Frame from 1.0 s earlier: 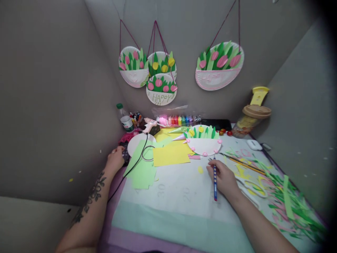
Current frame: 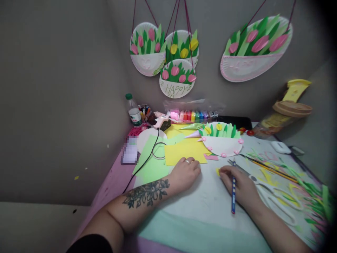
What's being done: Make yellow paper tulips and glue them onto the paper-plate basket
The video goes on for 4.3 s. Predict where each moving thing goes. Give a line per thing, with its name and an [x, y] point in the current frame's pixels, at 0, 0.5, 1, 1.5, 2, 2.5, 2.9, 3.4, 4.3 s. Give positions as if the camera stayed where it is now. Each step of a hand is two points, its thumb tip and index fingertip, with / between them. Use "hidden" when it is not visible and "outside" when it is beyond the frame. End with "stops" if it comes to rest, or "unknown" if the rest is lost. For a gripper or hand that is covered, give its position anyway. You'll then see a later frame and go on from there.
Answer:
blue pencil: [233, 191] [215, 180] [215, 180] [215, 182] [215, 181] [214, 184] [214, 186] [211, 185] [221, 186]
yellow paper sheet: [185, 153] [185, 153] [185, 153] [185, 153] [185, 153] [183, 153] [181, 159] stops
right hand: [220, 174]/[220, 171] [207, 170]/[209, 165] [205, 169]/[206, 163] [205, 171]/[204, 164] [205, 171]/[204, 163] [203, 172]/[202, 168] [204, 173]/[202, 170] [205, 178]/[201, 172] [210, 178]/[214, 178]

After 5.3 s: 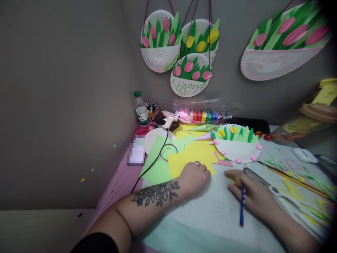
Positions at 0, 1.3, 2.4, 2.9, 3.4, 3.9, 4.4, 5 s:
blue pencil: [243, 197] [242, 201] [244, 201] [251, 202] [260, 202] [227, 192] [232, 191] [259, 201]
right hand: [230, 186]/[240, 189] [230, 190]/[237, 194] [231, 187]/[239, 193] [236, 184]/[246, 190] [243, 184]/[254, 190] [222, 186]/[225, 186] [222, 179]/[230, 182] [243, 177]/[242, 183]

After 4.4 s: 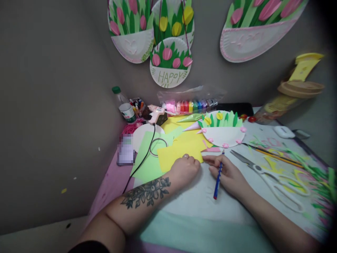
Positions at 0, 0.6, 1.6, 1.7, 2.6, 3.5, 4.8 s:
blue pencil: [219, 177] [242, 182] [232, 171] [233, 172] [233, 172] [234, 172] [232, 176]
left hand: [194, 167]/[193, 166] [194, 170]/[194, 170] [198, 175]/[198, 170] [184, 171]/[185, 169] [114, 160]/[115, 149] [115, 174]/[122, 163] [118, 168]/[123, 165]
right hand: [209, 167]/[217, 169] [227, 162]/[227, 168] [204, 159]/[204, 158] stops

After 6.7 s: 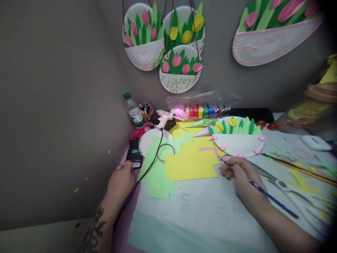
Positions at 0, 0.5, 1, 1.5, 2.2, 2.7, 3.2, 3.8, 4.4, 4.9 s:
blue pencil: [258, 188] [260, 189] [255, 195] [259, 198] [247, 188] [251, 191] [245, 188] [228, 159] [249, 179] [247, 179]
right hand: [232, 164]/[228, 163] [243, 161]/[243, 160] [231, 170]/[224, 173] [228, 173]/[224, 176] [220, 168]/[214, 162] [219, 169]/[216, 168] [215, 170]/[211, 166] [216, 173]/[221, 178] [212, 168]/[212, 168] [212, 170]/[212, 170]

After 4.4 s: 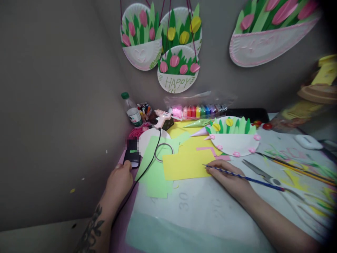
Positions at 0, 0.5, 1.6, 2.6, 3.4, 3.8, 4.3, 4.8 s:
blue pencil: [244, 178] [243, 177] [242, 178] [242, 177] [254, 172] [252, 173] [235, 181] [246, 180]
yellow paper sheet: [187, 166] [187, 166] [187, 166] [187, 166] [187, 164] [184, 160] [182, 159] [182, 162]
left hand: [126, 172]/[130, 169] [125, 172]/[130, 169] [125, 173]/[130, 168] [123, 173]/[130, 169] [200, 183]/[198, 184] [194, 174]/[196, 171] [196, 173]/[197, 168] [193, 178]/[199, 176]
right hand: [209, 168]/[209, 167] [209, 169]/[209, 169] [208, 169]/[209, 170] [208, 170]/[208, 170] [218, 162]/[217, 162] [218, 163]/[220, 162] [211, 165]/[210, 161] [216, 164]/[210, 167]

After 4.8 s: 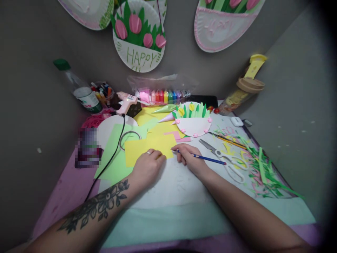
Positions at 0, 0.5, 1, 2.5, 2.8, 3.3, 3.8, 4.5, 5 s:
blue pencil: [200, 157] [190, 155] [190, 155] [190, 156] [191, 157] [193, 156] [196, 155] [189, 155] [192, 154]
right hand: [179, 147]/[174, 151] [173, 152]/[175, 153] [173, 152]/[174, 153] [174, 158]/[175, 159] [175, 159]/[176, 160] [176, 158]/[178, 160] [178, 157]/[180, 158] [173, 152]/[174, 153] [174, 152]/[176, 152]

